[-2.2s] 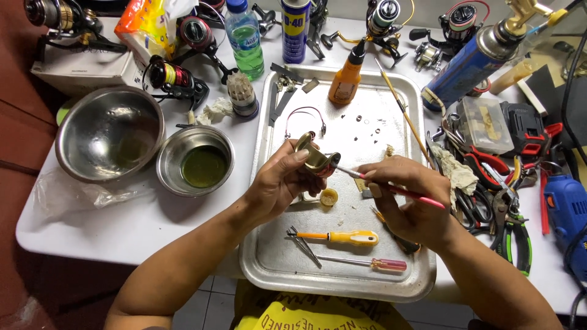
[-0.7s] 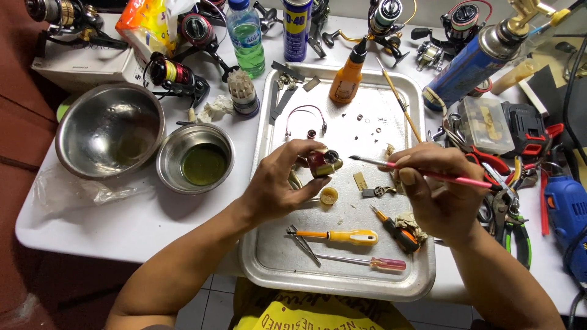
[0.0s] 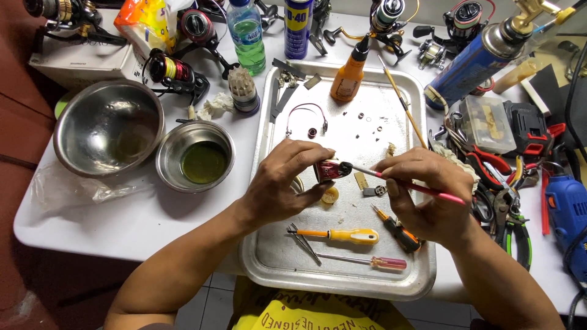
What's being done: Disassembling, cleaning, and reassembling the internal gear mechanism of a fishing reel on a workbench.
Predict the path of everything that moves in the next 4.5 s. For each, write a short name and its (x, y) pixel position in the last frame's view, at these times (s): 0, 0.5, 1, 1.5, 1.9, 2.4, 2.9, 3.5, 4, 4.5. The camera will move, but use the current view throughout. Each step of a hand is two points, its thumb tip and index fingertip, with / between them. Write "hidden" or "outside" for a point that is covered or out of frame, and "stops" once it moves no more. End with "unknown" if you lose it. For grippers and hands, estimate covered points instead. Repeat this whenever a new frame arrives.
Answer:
red and gold reel rotor: (331, 171) (333, 175) (332, 171) (332, 172) (333, 173) (332, 173) (332, 172) (335, 177) (335, 180) (338, 182)
pink-handled small brush: (408, 184) (412, 173) (419, 171) (413, 173) (411, 161) (419, 166) (420, 173) (415, 174) (420, 168) (394, 187)
left hand: (330, 185)/(330, 153) (328, 186)/(335, 156) (330, 183)/(331, 154) (329, 186)/(332, 156) (332, 187)/(333, 157) (331, 189)/(333, 157) (333, 190)/(333, 155) (334, 192)/(339, 159) (332, 194)/(341, 162) (331, 187)/(344, 163)
right hand: (390, 181)/(388, 175) (395, 172)/(387, 167) (406, 168)/(402, 165) (394, 170)/(392, 167) (398, 159)/(397, 159) (405, 163)/(403, 162) (405, 172)/(400, 169) (396, 170)/(394, 174) (407, 165)/(401, 161) (369, 182)/(383, 187)

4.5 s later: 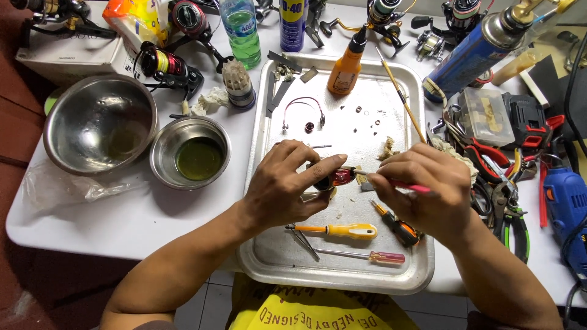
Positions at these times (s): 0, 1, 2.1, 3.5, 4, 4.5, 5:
red and gold reel rotor: (336, 177) (333, 173) (330, 171) (318, 154) (289, 126) (300, 140) (315, 153)
pink-handled small brush: (393, 182) (410, 176) (414, 182) (442, 140) (378, 143) (371, 157) (364, 165)
left hand: (328, 182)/(342, 158) (333, 186)/(336, 154) (324, 190)/(332, 151) (315, 173)/(316, 136) (294, 145)/(283, 112) (310, 159)/(299, 118) (320, 176)/(317, 131)
right hand: (367, 177)/(381, 181) (383, 170)/(389, 174) (393, 180)/(383, 175) (423, 143)/(416, 132) (377, 156)/(365, 137) (365, 162)/(359, 148) (359, 175)/(354, 162)

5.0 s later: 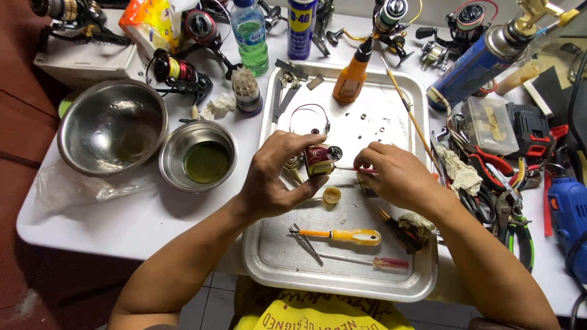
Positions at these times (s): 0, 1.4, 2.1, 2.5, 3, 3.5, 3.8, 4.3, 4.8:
red and gold reel rotor: (321, 159) (313, 151) (286, 123) (279, 112) (251, 97) (251, 93) (282, 114) (300, 131) (303, 129)
pink-handled small brush: (369, 171) (361, 179) stops
left hand: (326, 181)/(324, 137) (321, 172)/(316, 131) (285, 130)/(275, 111) (286, 126)/(269, 101) (252, 109)/(239, 88) (255, 110)/(231, 80) (287, 130)/(269, 99) (303, 148)/(291, 115) (306, 146)/(294, 111)
right hand: (363, 181)/(359, 168) (365, 189)/(356, 175) (362, 183)/(354, 164) (375, 162)/(370, 144) (426, 111)/(433, 92) (468, 90)/(489, 58) (466, 93)/(486, 62) (452, 112)/(476, 73) (405, 177)/(408, 153)

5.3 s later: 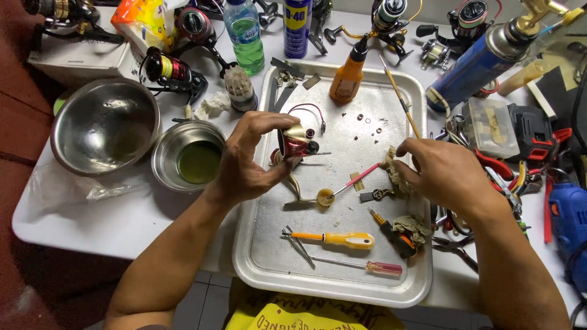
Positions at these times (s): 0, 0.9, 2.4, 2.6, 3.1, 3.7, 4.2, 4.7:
red and gold reel rotor: (296, 143) (296, 148) (315, 169) (316, 171) (317, 176) (319, 178) (310, 149) (315, 164)
left hand: (301, 161)/(288, 124) (303, 169)/(294, 133) (302, 148)/(329, 147) (302, 146)/(335, 151) (306, 155)/(340, 155) (306, 161)/(336, 156) (310, 162)/(305, 135) (310, 179)/(320, 146)
right hand: (394, 167)/(400, 154) (367, 197)/(375, 190) (374, 187)/(376, 171) (372, 182)/(369, 170) (379, 176)/(365, 169) (369, 178)/(362, 167) (397, 209)/(405, 204) (385, 234)/(402, 227)

